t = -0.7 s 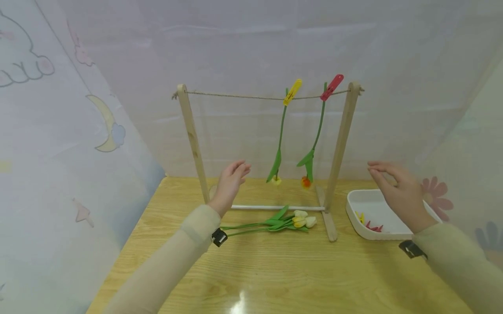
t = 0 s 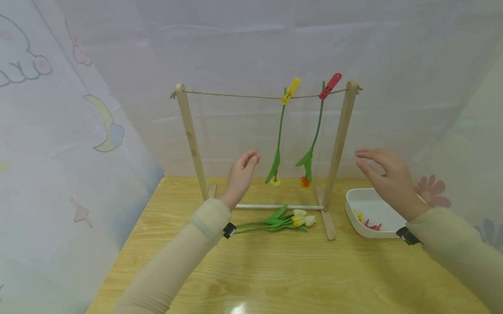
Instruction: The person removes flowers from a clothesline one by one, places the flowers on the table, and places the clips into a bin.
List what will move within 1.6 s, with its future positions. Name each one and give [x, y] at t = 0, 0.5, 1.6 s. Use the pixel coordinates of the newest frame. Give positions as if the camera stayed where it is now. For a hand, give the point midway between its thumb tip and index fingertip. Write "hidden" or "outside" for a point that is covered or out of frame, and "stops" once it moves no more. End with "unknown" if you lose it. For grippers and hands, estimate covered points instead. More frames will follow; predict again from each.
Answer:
left hand: [261, 153] [265, 150] [280, 138]
right hand: [362, 158] [350, 153] [329, 135]

